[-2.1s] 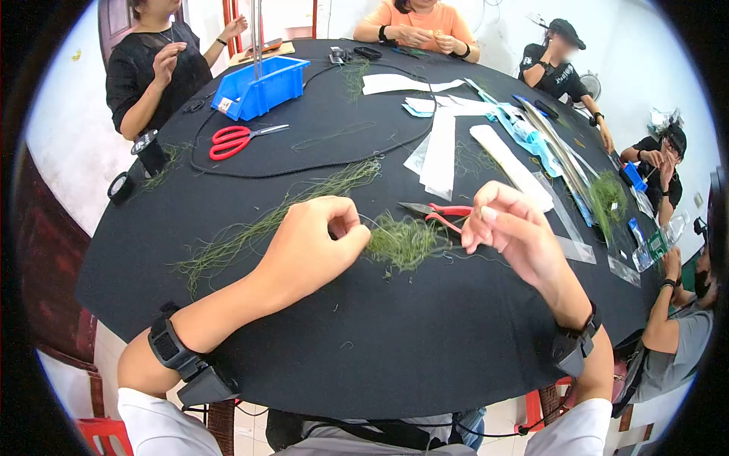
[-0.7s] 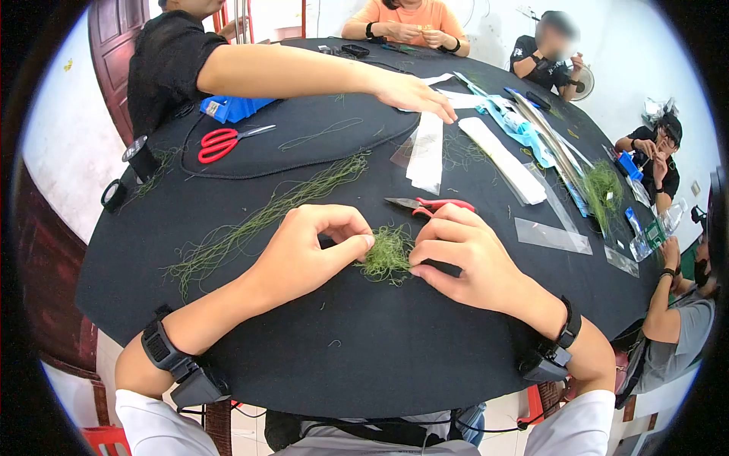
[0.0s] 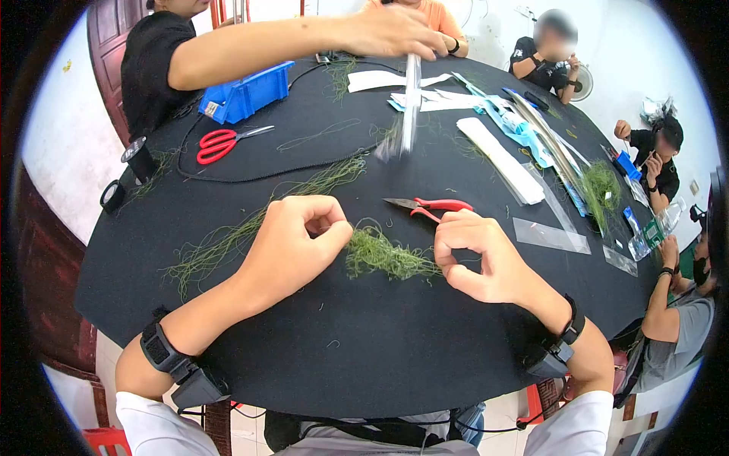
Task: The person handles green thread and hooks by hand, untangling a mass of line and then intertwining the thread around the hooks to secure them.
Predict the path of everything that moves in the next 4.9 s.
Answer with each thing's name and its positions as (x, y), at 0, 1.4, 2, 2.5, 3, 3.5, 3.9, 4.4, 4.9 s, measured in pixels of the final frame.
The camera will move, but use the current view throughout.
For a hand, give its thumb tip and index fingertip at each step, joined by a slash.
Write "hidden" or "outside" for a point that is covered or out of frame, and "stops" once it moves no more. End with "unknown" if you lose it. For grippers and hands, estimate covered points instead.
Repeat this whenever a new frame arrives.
left hand: (345, 231)/(336, 237) (363, 249)/(356, 234) (350, 244)/(344, 236) (353, 247)/(347, 242) (354, 242)/(345, 238) stops
right hand: (448, 275)/(458, 266) (413, 264)/(414, 238) (432, 260)/(441, 251) (412, 269)/(420, 261) (427, 244)/(424, 243) (470, 213)/(462, 194) (507, 179)/(507, 159) (536, 161)/(535, 145) (545, 160)/(544, 145)

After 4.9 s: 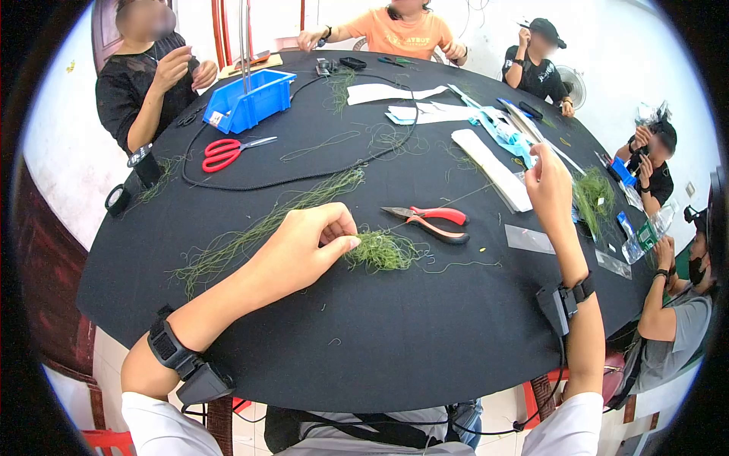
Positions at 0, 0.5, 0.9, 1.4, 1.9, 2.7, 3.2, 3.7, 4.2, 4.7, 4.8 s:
tangled clump of green thread with hooks: (379, 251) (380, 246) (381, 235) (374, 235) (376, 247) (372, 254) (372, 253) (374, 249) (387, 263) (393, 266) (394, 265)
left hand: (355, 242)/(348, 239) (356, 243)/(348, 240) (361, 229)/(353, 233) (357, 220)/(352, 228) (365, 222)/(361, 237) (353, 227)/(342, 219) (358, 253)/(351, 246) (333, 248)/(325, 244) (358, 268)/(360, 253) (362, 276)/(365, 270) (361, 277)/(365, 270)
right hand: (535, 169)/(534, 154) (540, 170)/(540, 156) (544, 172)/(545, 159) (537, 189)/(535, 182) (397, 242)/(394, 231) (421, 231)/(420, 222) (396, 265)/(397, 250) (421, 256)/(423, 250) (406, 254)/(412, 243) (392, 253)/(394, 247) (397, 246)/(401, 244)

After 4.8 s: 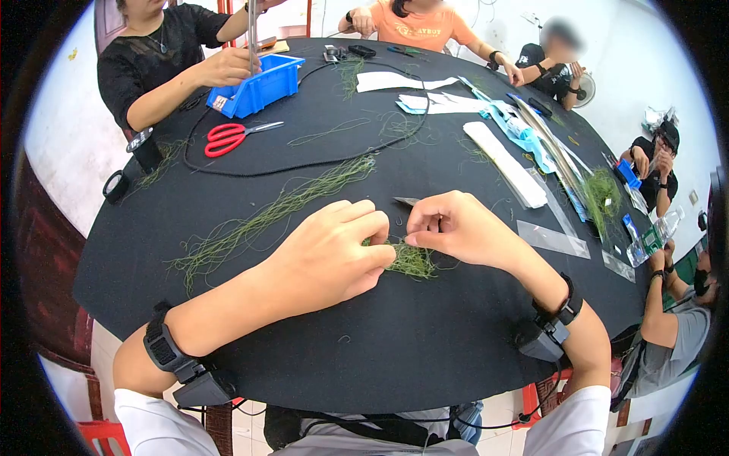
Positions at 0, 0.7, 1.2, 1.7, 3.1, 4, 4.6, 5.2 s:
tangled clump of green thread with hooks: (407, 259) (410, 260) (411, 264) (410, 250) (404, 259) (388, 268) (381, 277) (391, 282)
left hand: (373, 271)/(377, 264) (388, 274)/(395, 257) (382, 279)/(391, 271) (374, 272)/(379, 265) (381, 262)/(376, 250) (392, 236)/(390, 241) (394, 239)/(393, 246) (397, 253)/(394, 261)
right hand: (410, 239)/(414, 237) (415, 257)/(422, 248) (421, 251)/(422, 255) (432, 231)/(433, 231) (446, 212)/(454, 213) (427, 235)/(419, 241) (406, 258)/(415, 244) (460, 214)/(460, 207)

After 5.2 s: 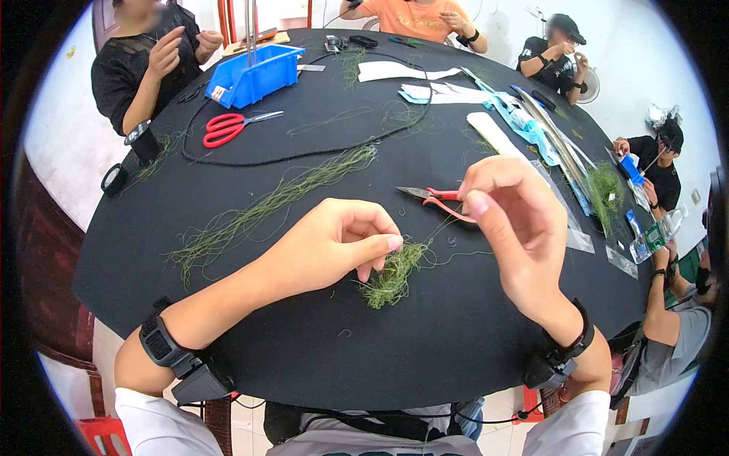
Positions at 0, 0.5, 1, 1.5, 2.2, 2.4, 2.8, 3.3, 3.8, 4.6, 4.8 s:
tangled clump of green thread with hooks: (393, 274) (398, 270) (400, 269) (399, 245) (384, 216) (389, 219) (390, 220) (396, 232) (404, 235) (426, 244) (425, 245)
left hand: (400, 243)/(396, 251) (409, 274)/(423, 251) (401, 271)/(416, 249) (395, 251)/(399, 220) (387, 226)/(380, 205) (393, 224)/(385, 205) (392, 221)/(385, 205) (402, 233)/(394, 218) (394, 248)/(397, 226) (409, 271)/(428, 231) (412, 279)/(428, 239)
right hand: (466, 202)/(466, 194) (498, 79)/(477, 91) (613, 45)/(590, 33) (645, 63)/(632, 55) (521, 181)/(523, 178) (512, 181)/(515, 176) (497, 190)/(503, 183) (431, 238)/(427, 231) (429, 255)/(412, 256) (440, 263)/(431, 248) (437, 266)/(428, 251)

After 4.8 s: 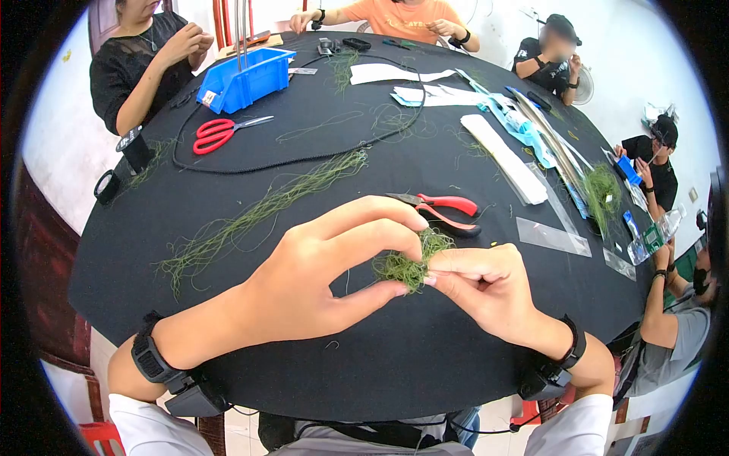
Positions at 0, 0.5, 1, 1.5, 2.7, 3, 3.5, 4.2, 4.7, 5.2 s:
tangled clump of green thread with hooks: (413, 258) (415, 248) (403, 247) (405, 264) (419, 247) (411, 241) (412, 265) (413, 276) (406, 282) (414, 267)
left hand: (400, 293)/(416, 253) (380, 265)/(399, 242) (378, 248)/(384, 230) (393, 273)/(402, 250) (389, 263)/(401, 248) (377, 251)/(391, 237) (380, 257)/(390, 246) (386, 269)/(397, 257) stops
right hand: (427, 278)/(417, 263) (438, 272)/(419, 255) (436, 269)/(417, 251) (425, 278)/(407, 276) (422, 279)/(413, 278) (438, 265)/(426, 263) (452, 261)/(438, 254) (444, 261)/(425, 254) (422, 284)/(416, 270) (433, 270)/(434, 257)

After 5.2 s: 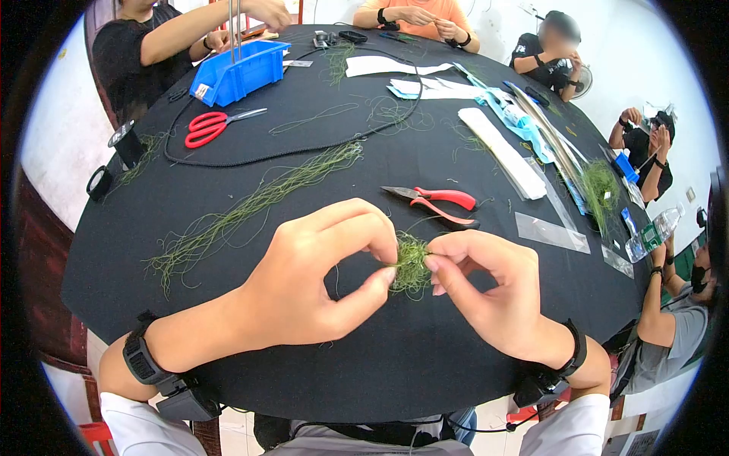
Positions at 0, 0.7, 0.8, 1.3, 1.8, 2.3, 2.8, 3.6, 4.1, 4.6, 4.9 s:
tangled clump of green thread with hooks: (410, 263) (411, 279) (410, 278) (399, 267) (409, 270) (412, 273) (402, 277) (395, 267) (397, 258) (375, 255) (367, 254)
right hand: (431, 266)/(431, 252) (428, 267)/(419, 260) (425, 266)/(418, 254) (424, 270)/(419, 267) (432, 273)/(442, 256) (438, 274)/(434, 261) (423, 286)/(420, 275) (429, 282)/(430, 274) (453, 243)/(439, 250) (444, 251)/(430, 252) (439, 257)/(421, 253)

